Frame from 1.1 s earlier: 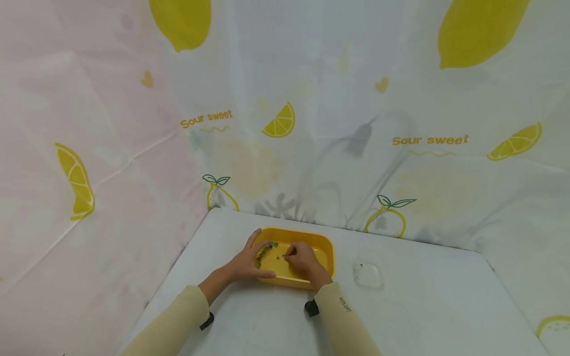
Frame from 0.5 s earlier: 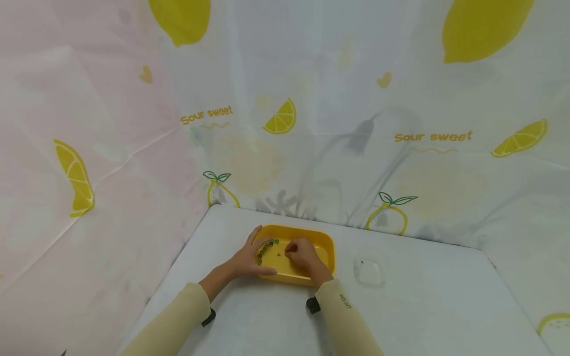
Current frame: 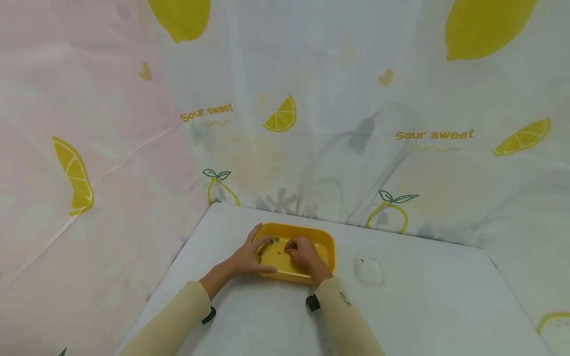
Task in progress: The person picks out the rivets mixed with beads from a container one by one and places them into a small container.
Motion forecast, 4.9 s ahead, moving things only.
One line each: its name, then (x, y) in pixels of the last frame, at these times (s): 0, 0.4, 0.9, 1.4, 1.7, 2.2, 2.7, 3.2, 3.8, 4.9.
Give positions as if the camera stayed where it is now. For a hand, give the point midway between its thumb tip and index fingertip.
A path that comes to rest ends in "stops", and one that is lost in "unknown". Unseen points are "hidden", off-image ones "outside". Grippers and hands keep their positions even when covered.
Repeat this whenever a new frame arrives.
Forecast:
small metal rivet: (286, 250) (287, 248) (297, 230) (324, 230) (338, 234) (355, 232) (369, 242) (375, 247) (379, 252) (365, 265)
right hand: (282, 252) (284, 251) (291, 235) (318, 232) (335, 233) (349, 234) (364, 243) (371, 248) (375, 252) (385, 239)

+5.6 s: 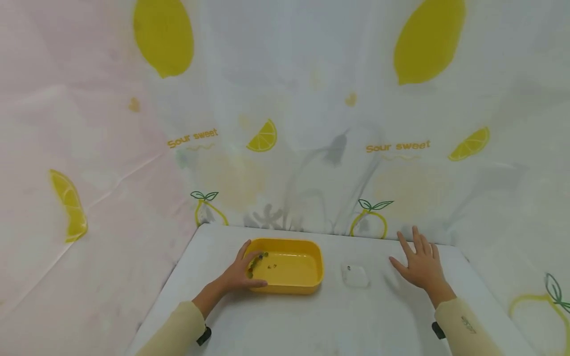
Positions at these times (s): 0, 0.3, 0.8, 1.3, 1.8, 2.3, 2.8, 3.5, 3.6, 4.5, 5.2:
right hand: (391, 245) (393, 244) (376, 238) (344, 232) (304, 233) (283, 244) (269, 251) (261, 262) (262, 265) (267, 270) (269, 270)

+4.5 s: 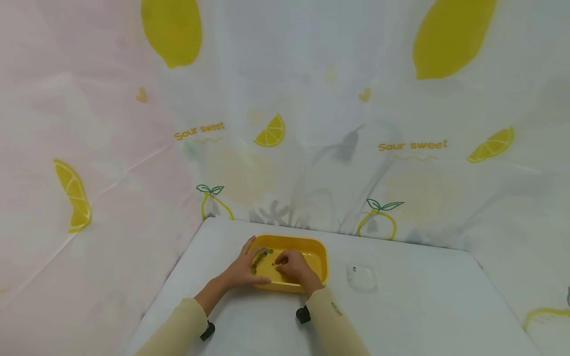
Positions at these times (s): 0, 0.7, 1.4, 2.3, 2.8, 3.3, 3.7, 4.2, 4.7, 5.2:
small metal rivet: (275, 265) (276, 263) (277, 262) (277, 262) (276, 265) (275, 264) (276, 260) (297, 240) (337, 234) (360, 247)
right hand: (270, 267) (273, 267) (273, 263) (273, 262) (272, 266) (270, 264) (271, 262) (291, 244) (334, 234) (357, 247)

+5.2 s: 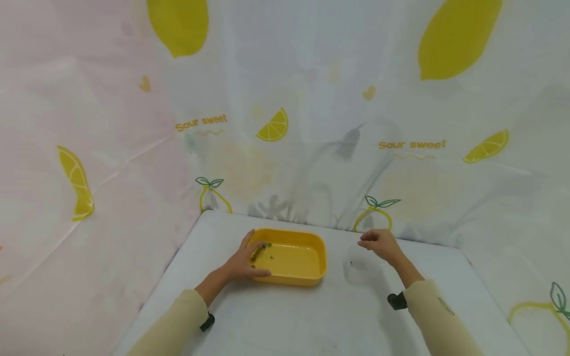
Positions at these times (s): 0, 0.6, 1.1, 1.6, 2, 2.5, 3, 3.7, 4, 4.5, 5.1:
small metal rivet: (358, 242) (360, 255) hidden hidden hidden hidden hidden hidden hidden hidden hidden
right hand: (355, 243) (358, 255) (365, 239) (390, 236) (403, 239) (398, 236) (372, 225) (317, 231) (304, 232) (281, 242) (264, 258)

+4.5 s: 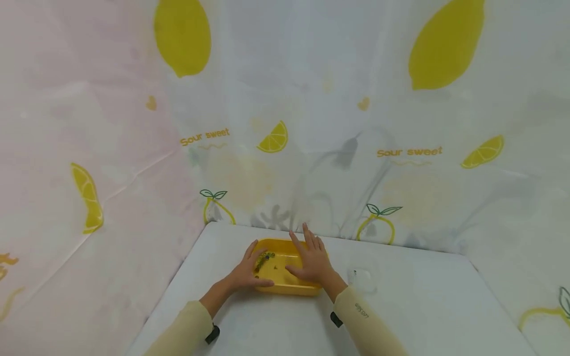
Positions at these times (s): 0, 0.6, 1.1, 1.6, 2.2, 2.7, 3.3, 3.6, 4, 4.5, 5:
small metal rivet: (275, 267) (275, 267) (272, 270) (273, 269) (272, 269) (284, 251) (346, 231) (357, 237) (369, 244) (368, 254) (371, 262)
right hand: (283, 250) (267, 267) (267, 273) (270, 273) (269, 273) (280, 254) (341, 232) (353, 236) (364, 245) (365, 254) (367, 264)

